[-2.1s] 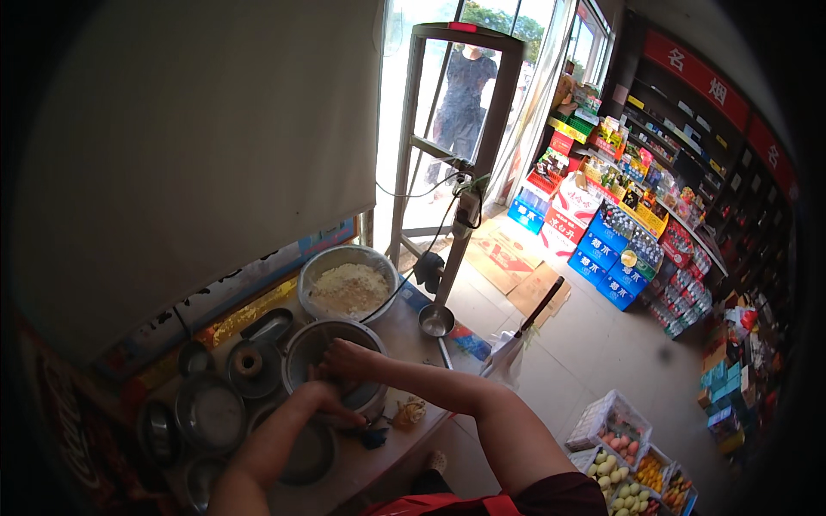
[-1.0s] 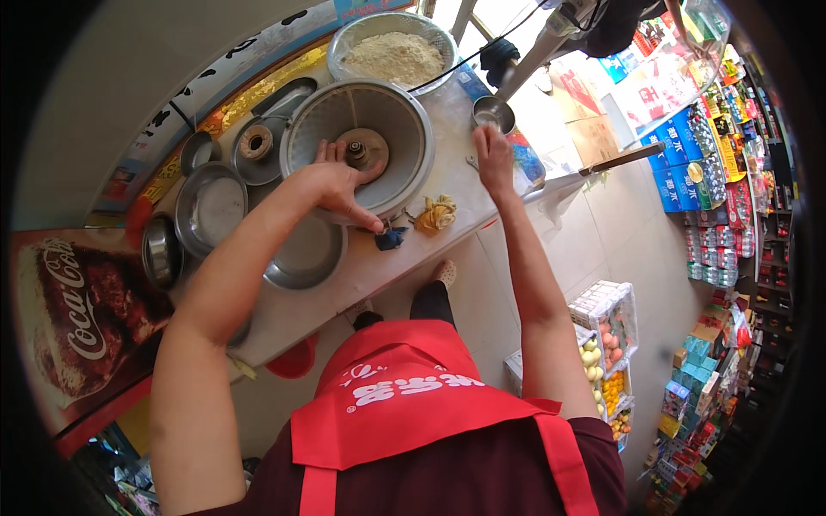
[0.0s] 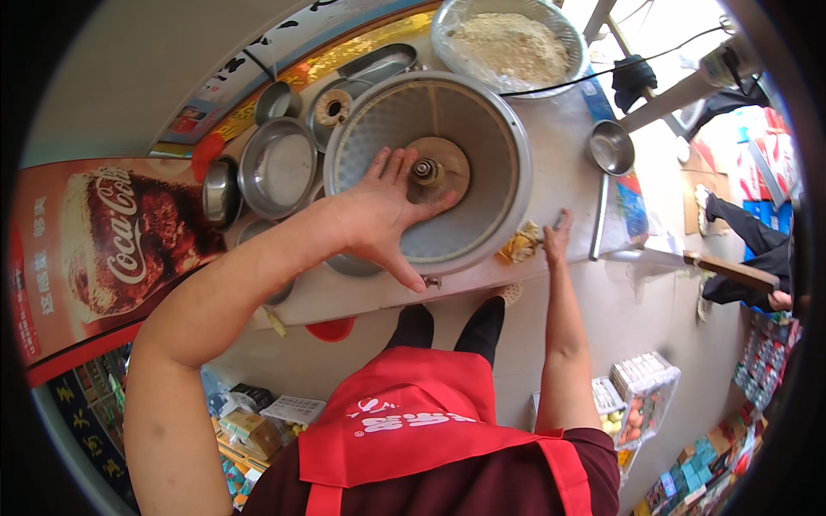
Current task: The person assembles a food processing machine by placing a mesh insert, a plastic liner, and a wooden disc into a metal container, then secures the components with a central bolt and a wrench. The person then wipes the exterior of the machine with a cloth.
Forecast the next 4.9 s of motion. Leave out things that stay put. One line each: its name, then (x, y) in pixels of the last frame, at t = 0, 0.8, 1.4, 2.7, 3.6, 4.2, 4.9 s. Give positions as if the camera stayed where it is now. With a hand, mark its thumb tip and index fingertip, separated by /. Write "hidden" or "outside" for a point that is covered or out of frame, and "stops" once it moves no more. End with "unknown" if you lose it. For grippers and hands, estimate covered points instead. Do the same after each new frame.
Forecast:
metal wrench: (559, 222) (528, 256) (453, 155) (453, 167) (454, 155) (451, 166) (451, 171)
left hand: (409, 289)/(449, 193) (431, 279)/(460, 183) (438, 278)/(468, 182) (483, 250)/(463, 190) (424, 255)/(427, 205) (476, 256)/(466, 223) (469, 258)/(461, 236)
right hand: (546, 228)/(561, 210) (542, 248)/(537, 224) (494, 168)/(502, 159) (483, 159)/(479, 153) (479, 151)/(475, 138) (482, 175)/(479, 162) (480, 189)/(471, 159)

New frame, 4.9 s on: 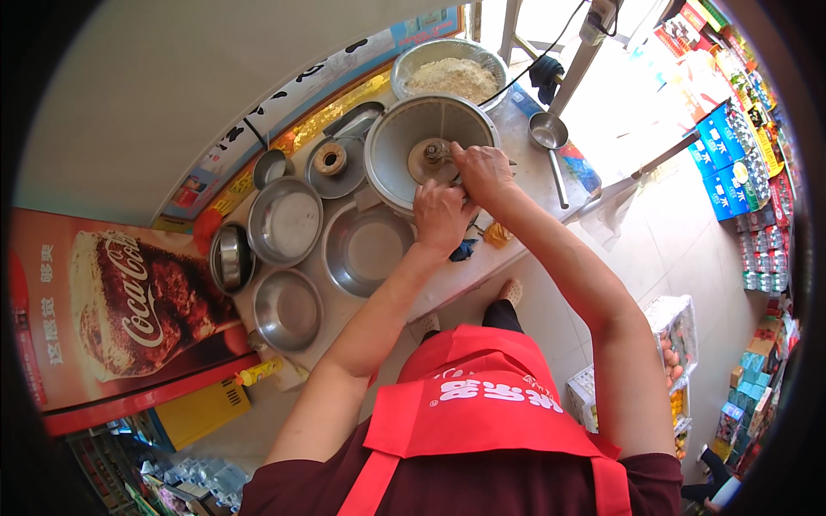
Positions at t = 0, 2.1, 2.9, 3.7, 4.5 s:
left hand: (477, 205)/(466, 194) (443, 212)/(436, 195) (433, 212)/(430, 192) (448, 207)/(449, 183) (477, 198)/(469, 190)
right hand: (467, 166)/(455, 150) (462, 140)/(456, 134) (462, 143)/(458, 137) (456, 138)/(460, 137) (466, 162)/(459, 152)

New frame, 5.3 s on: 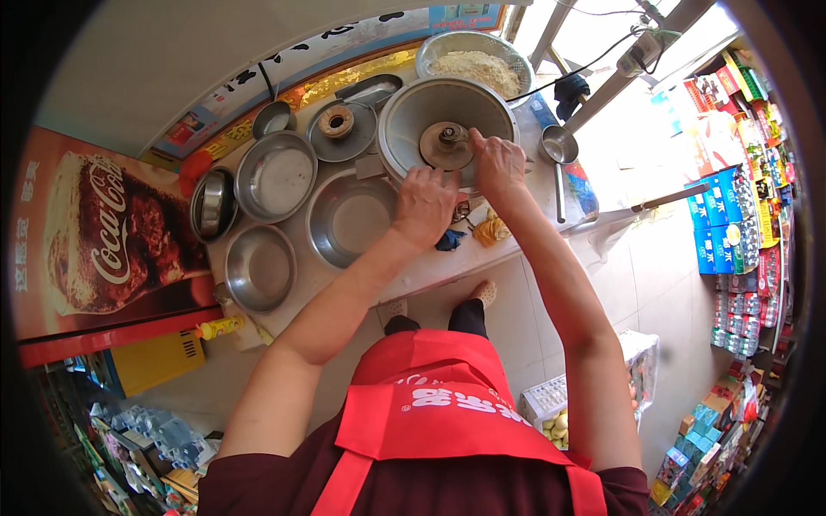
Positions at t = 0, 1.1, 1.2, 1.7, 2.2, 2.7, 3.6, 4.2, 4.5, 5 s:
metal wrench: (462, 137) (462, 137) (464, 136) (563, 182) (549, 199) (537, 198) (533, 190) (465, 137) (464, 139) hidden
left hand: (459, 195)/(454, 176) (450, 198)/(449, 179) (449, 198)/(448, 180) (450, 202)/(445, 156) (448, 222)/(448, 171) (446, 219)/(449, 168) (438, 224)/(452, 166) (440, 223)/(453, 166) (449, 222)/(454, 166) (429, 202)/(434, 163)
right hand: (478, 150)/(473, 139) (476, 140)/(476, 133) (480, 137)/(481, 129) (565, 197)/(563, 194) (549, 213)/(546, 208) (539, 212)/(540, 203) (534, 203)/(537, 193) (484, 142)/(481, 143) (480, 147)/(476, 142) (458, 134)/(461, 139)

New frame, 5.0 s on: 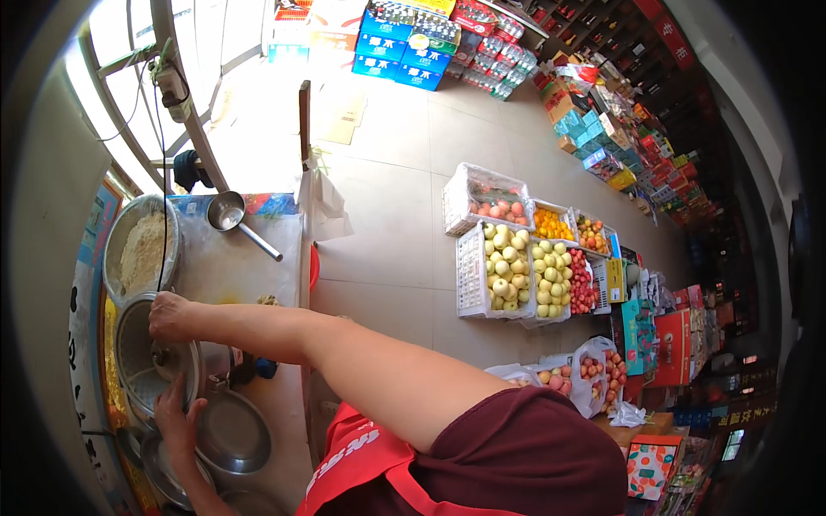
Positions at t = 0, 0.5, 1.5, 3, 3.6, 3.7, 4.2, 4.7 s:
steel grinder machine: (161, 355) (161, 355) (161, 355) (176, 352) (181, 366) stops
metal wrench: hidden hidden (170, 344) (322, 323) (283, 234) stops
yellow cloth: (268, 301) (268, 301) (268, 301) (268, 301) (268, 301) (268, 301) (275, 316) (273, 312)
left hand: (206, 401)/(179, 376) (205, 391)/(182, 374) (208, 382)/(193, 375) (130, 352)/(131, 362) (132, 339)/(128, 353) stops
right hand: (166, 336)/(171, 334) (171, 332)/(175, 332) (198, 366)/(179, 335) (332, 328)/(323, 319) (294, 264)/(292, 249) (288, 282)/(288, 264) (283, 315)/(283, 302) (300, 251)/(293, 259)

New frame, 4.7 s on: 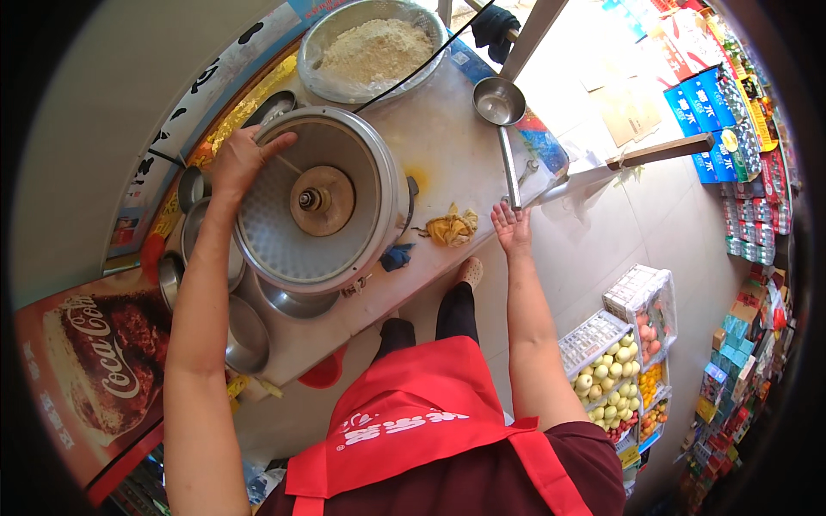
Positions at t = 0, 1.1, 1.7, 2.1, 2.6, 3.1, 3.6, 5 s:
steel grinder machine: (320, 200) (366, 169) (369, 162) (348, 184) (329, 191) (326, 196) (318, 211) (332, 155)
steel ladle: (499, 108) (390, 282) (305, 311) (274, 320) (243, 328) (243, 328) (243, 328) hidden
yellow cloth: (450, 227) (450, 227) (450, 227) (450, 227) (450, 227) (445, 234) (441, 236) (448, 105)
left hand: (297, 137)/(274, 139) (308, 131)/(278, 144) (313, 128)/(280, 133) (294, 137)/(268, 143) (287, 137)/(264, 143) (294, 137)/(271, 141) (280, 147)/(263, 150) (295, 173)/(267, 157)
right hand: (524, 204)/(510, 201) (493, 328)/(483, 323) (415, 340)/(408, 336) (277, 353)/(286, 359) (287, 333)/(293, 333) (461, 207)/(465, 204) (449, 231)/(455, 214) (452, 122)/(449, 102)

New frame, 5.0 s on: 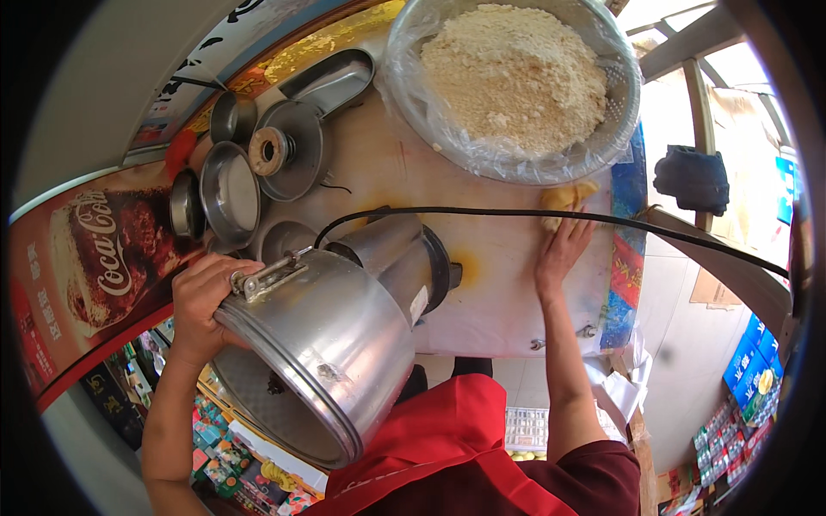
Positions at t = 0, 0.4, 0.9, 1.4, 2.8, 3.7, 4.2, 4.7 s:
metal wrench: (578, 335) (578, 335) (578, 335) (578, 335) (578, 335) (462, 234) hidden hidden
yellow cloth: (565, 200) (370, 145) (471, 251) (617, 213) (451, 303) (432, 326) (423, 312) (630, 302)
left hand: (274, 338)/(250, 270) (267, 326)/(251, 271) (270, 342)/(236, 268) (259, 328)/(232, 256) (255, 287)/(246, 230) (256, 305)/(240, 245) (248, 295)/(234, 238) (244, 296)/(225, 238)
right hand: (555, 224)/(569, 202) (387, 160)/(376, 147) (490, 263)/(485, 258) (622, 231)/(630, 213) (440, 328)/(449, 315) (483, 230)/(479, 220) (422, 336)/(424, 325) (612, 320)/(629, 307)

